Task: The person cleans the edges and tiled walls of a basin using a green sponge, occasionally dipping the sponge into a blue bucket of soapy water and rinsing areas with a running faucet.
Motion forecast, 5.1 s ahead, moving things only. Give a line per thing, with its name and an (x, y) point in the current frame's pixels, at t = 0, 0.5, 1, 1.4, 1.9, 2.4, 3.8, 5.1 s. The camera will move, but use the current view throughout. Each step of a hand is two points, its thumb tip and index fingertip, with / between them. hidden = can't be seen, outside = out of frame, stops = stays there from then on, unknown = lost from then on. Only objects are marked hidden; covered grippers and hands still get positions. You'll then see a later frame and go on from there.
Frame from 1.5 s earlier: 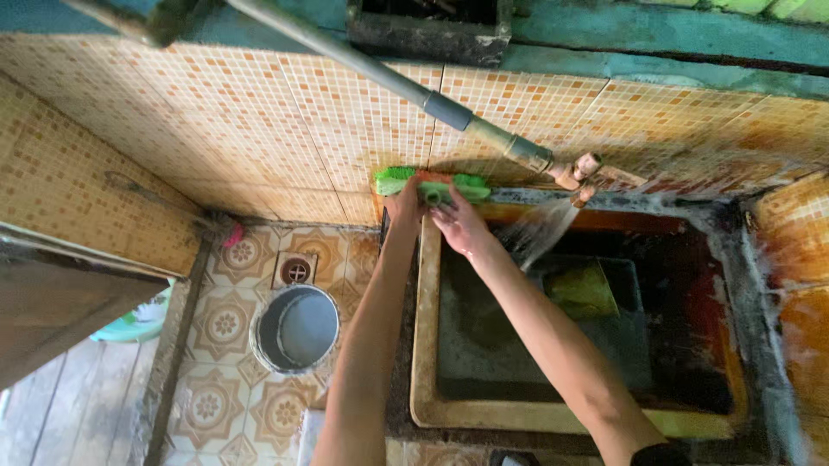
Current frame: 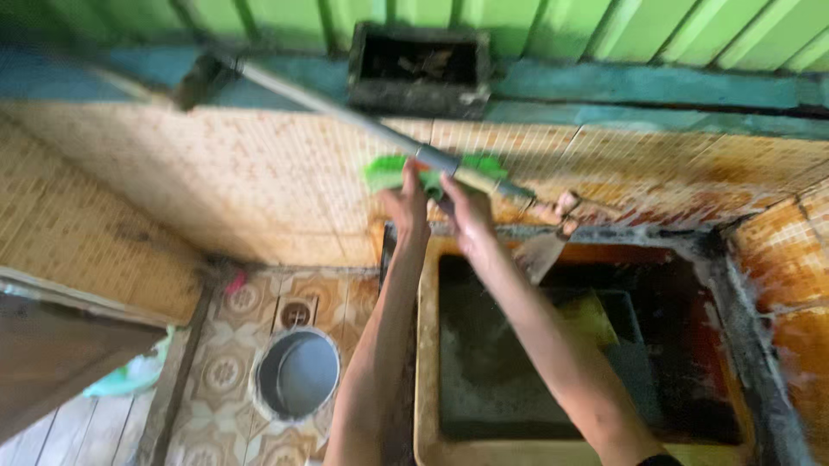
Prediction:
green scrub brush: (434, 173) (418, 158) (410, 189) (403, 172) (442, 190) (437, 238) (361, 368) (513, 190)
left hand: (412, 166)/(413, 170) (392, 146)/(375, 157) (386, 179)/(381, 187) (379, 159)/(375, 161) (421, 179)/(417, 181) (391, 232)/(396, 243) (313, 358)/(316, 357) (323, 257)/(315, 224)
right hand: (444, 183)/(442, 187) (431, 161)/(429, 161) (416, 190)/(412, 197) (413, 172)/(417, 175) (461, 190)/(457, 192) (457, 227)/(447, 233) (348, 377)/(344, 370) (493, 192)/(531, 185)

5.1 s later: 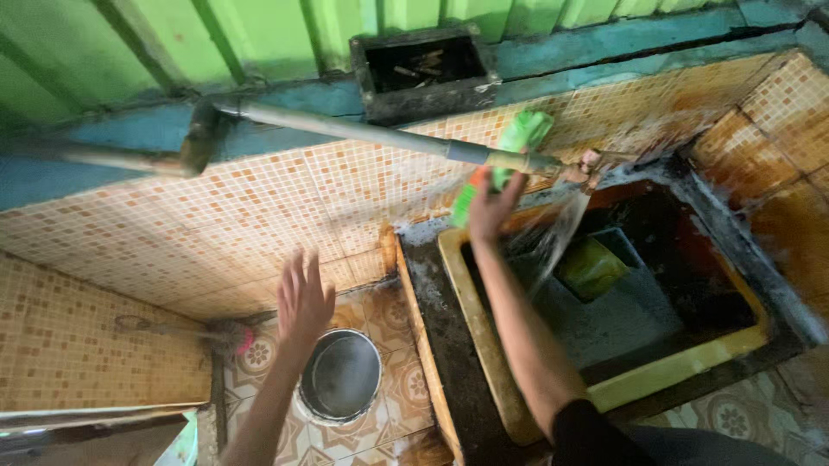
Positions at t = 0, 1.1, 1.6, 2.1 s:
green scrub brush: (500, 166) (506, 139) (471, 144) (433, 161)
left hand: (329, 290)/(312, 259) (374, 125)/(367, 104) (377, 128)/(367, 104) (368, 122)/(365, 107)
right hand: (482, 174)/(516, 156) (474, 150)/(498, 132) (447, 163)/(473, 143) (412, 176)/(441, 150)

